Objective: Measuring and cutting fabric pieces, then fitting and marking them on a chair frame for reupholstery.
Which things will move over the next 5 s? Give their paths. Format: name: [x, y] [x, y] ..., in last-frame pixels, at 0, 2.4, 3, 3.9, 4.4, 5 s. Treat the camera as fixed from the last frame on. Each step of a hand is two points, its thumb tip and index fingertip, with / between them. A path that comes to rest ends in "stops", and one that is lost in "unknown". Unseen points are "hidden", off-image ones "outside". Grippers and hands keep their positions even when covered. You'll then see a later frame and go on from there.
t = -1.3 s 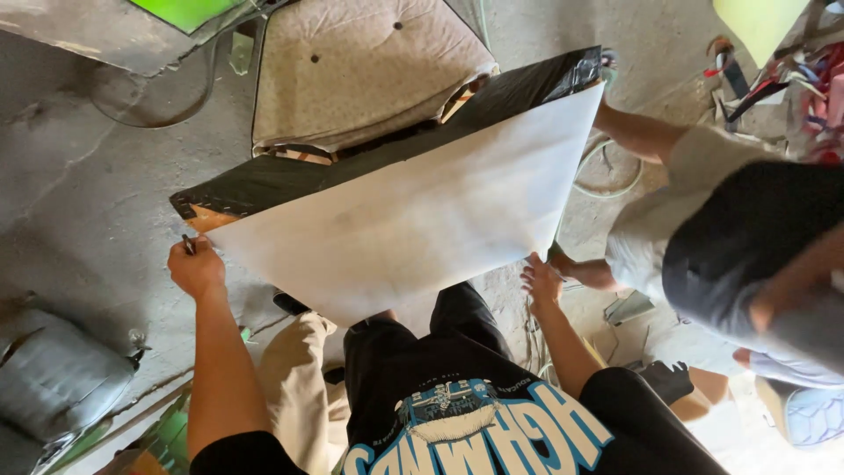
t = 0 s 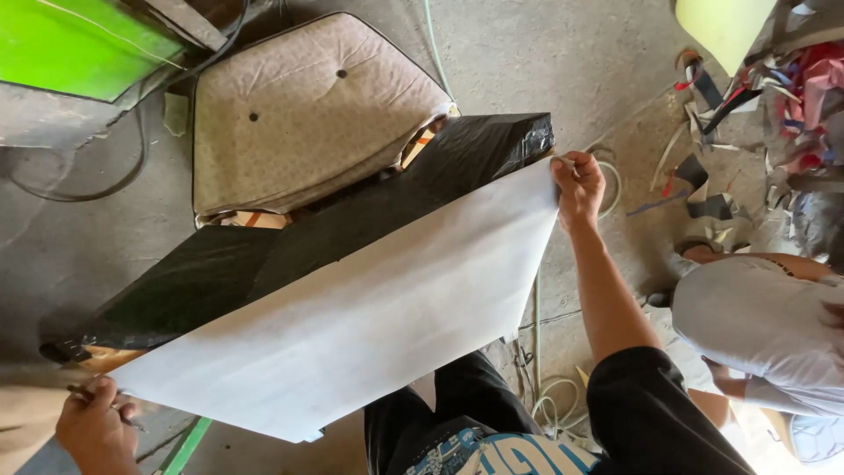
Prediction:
white fabric sheet: [369, 310] [411, 278] [374, 303] [365, 298] stops
black pen: [82, 393] [80, 373] [70, 386] [240, 455] [374, 400] [375, 396]
left hand: [112, 374]/[102, 390] [111, 356]/[109, 355] [114, 361]/[75, 378] [241, 432]/[239, 439] [374, 387]/[374, 389] [379, 378]/[381, 387]
right hand: [555, 161]/[563, 160] [583, 133]/[582, 141] [559, 143]/[565, 142] [464, 280]/[464, 258] [402, 366]/[382, 352] [407, 350]/[379, 339]

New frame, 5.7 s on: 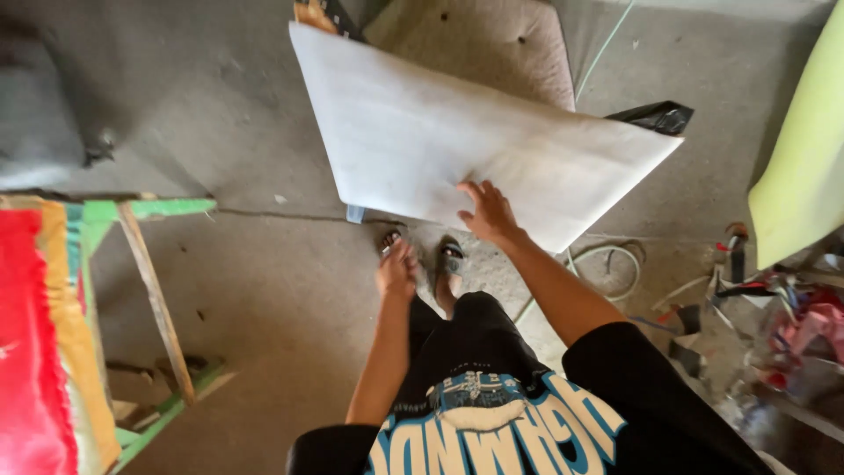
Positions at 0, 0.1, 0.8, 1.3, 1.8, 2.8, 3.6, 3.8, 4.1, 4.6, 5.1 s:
black pen: [386, 289] [380, 297] [343, 358] [337, 352] [335, 348] [322, 303] [297, 234] [303, 233] [311, 229] [300, 252] [300, 274]
left hand: [400, 240]/[404, 248] [366, 262]/[372, 269] [360, 345]/[364, 356] [351, 346]/[355, 355] [349, 345]/[356, 352] [333, 302]/[334, 310] [312, 239]/[309, 244] [313, 241]/[313, 252] [321, 236]/[319, 245] [313, 257]/[309, 260] [319, 273]/[313, 275]
right hand: [460, 214]/[457, 186] [464, 218]/[467, 187] [554, 317]/[555, 316] [540, 303]/[542, 302] [545, 294]/[544, 295] [527, 296]/[530, 304] [495, 313]/[495, 320] [490, 317]/[487, 320] [503, 308]/[502, 312] [502, 243]/[492, 247] [499, 241]/[491, 245]

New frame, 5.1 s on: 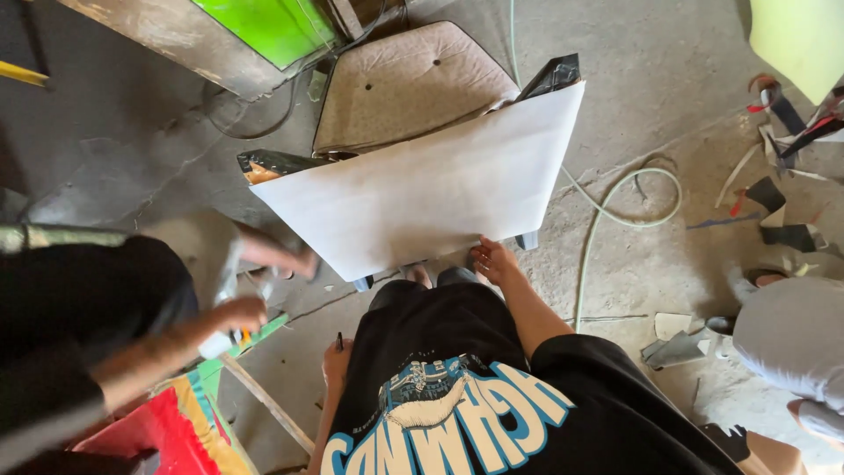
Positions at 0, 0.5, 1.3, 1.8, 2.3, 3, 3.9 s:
black pen: [340, 342] [340, 345] [297, 292] [290, 271] [281, 268] [327, 263] [342, 241]
left hand: [352, 334]/[351, 337] [353, 340]/[352, 343] [305, 299]/[277, 284] [292, 276]/[276, 258] [286, 272]/[271, 256] [338, 255]/[339, 254] [345, 233]/[349, 231]
right hand: [481, 235]/[478, 241] [480, 233]/[480, 241] [486, 259]/[498, 261] [477, 255]/[490, 252] [469, 260]/[481, 257] [381, 222]/[375, 198] [372, 217]/[370, 194]

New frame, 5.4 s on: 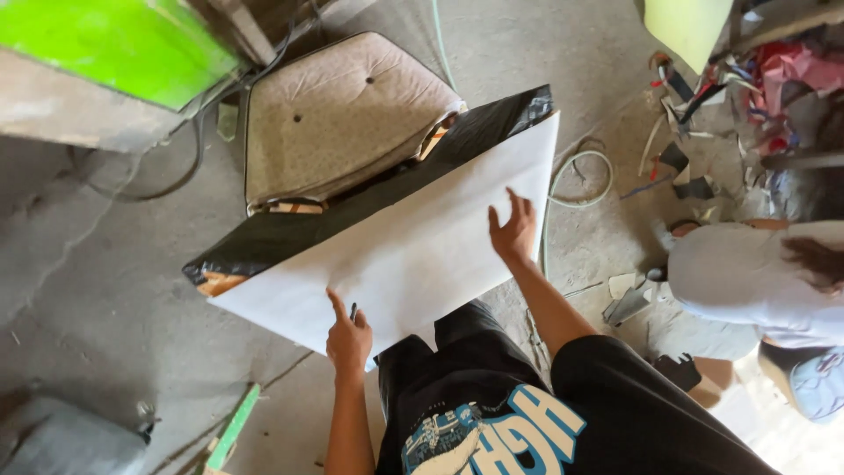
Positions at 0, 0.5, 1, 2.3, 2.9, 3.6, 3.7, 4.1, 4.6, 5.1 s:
black pen: [353, 313] [354, 308] [352, 308] [304, 404] [311, 429] [302, 446] [301, 444] [306, 444] [309, 436] [307, 427]
left hand: [359, 314]/[330, 292] [362, 307]/[329, 289] [362, 304]/[330, 289] [308, 388]/[304, 394] [315, 416]/[321, 415] [315, 437]/[320, 437] [318, 437]/[320, 434] [321, 438]/[322, 434] [325, 429]/[327, 425] [326, 418]/[327, 414]
right hand: [493, 208]/[507, 188] [522, 177]/[539, 163] [541, 165]/[557, 154] [524, 194]/[557, 171] [460, 322]/[462, 298] [466, 348]/[468, 337] [464, 347]/[467, 335] [468, 349]/[469, 337] [475, 351]/[477, 339] [478, 350]/[480, 340]

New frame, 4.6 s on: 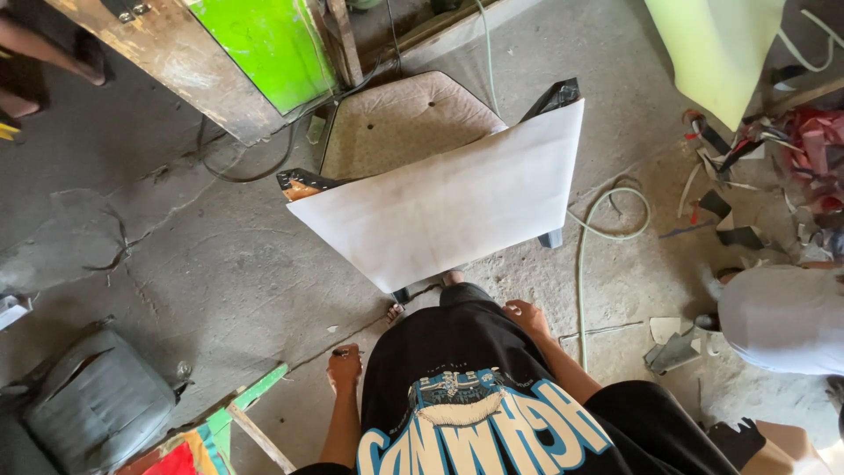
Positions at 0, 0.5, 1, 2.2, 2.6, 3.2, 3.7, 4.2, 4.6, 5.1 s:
black pen: [339, 354] [339, 345] [339, 339] [443, 198] [446, 183] [448, 181] [444, 174] [442, 162] [436, 155] [436, 154]
left hand: [355, 348]/[356, 351] [357, 338]/[357, 341] [352, 327]/[352, 331] [451, 193]/[453, 188] [451, 180]/[454, 174] [452, 178]/[456, 173] [450, 171]/[453, 166] [447, 161]/[450, 156] [442, 153]/[444, 148] [443, 152]/[444, 148]
right hand: [502, 307]/[505, 301] [505, 306]/[508, 303] [510, 293]/[513, 286] [472, 181]/[479, 213] stops

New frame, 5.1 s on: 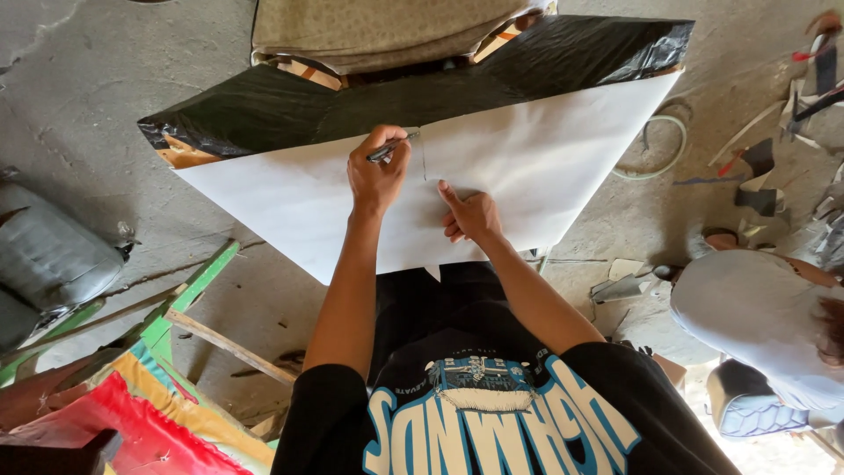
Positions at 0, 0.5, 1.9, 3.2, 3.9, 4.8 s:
white fabric sheet: [427, 191] [427, 191] [427, 191] [424, 205] [433, 208] [436, 186]
black pen: [392, 146] [392, 146] [403, 194] [434, 173] [448, 222] [396, 207]
left hand: [404, 146]/[407, 139] [404, 147]/[408, 138] [413, 192]/[418, 190] [413, 178]/[416, 171] [424, 211]/[431, 202] [411, 187]/[409, 182]
right hand: [438, 181]/[444, 222] [438, 181]/[443, 222] [439, 180]/[445, 222] [421, 224]/[431, 181] [433, 233]/[436, 204] [426, 227]/[434, 174]

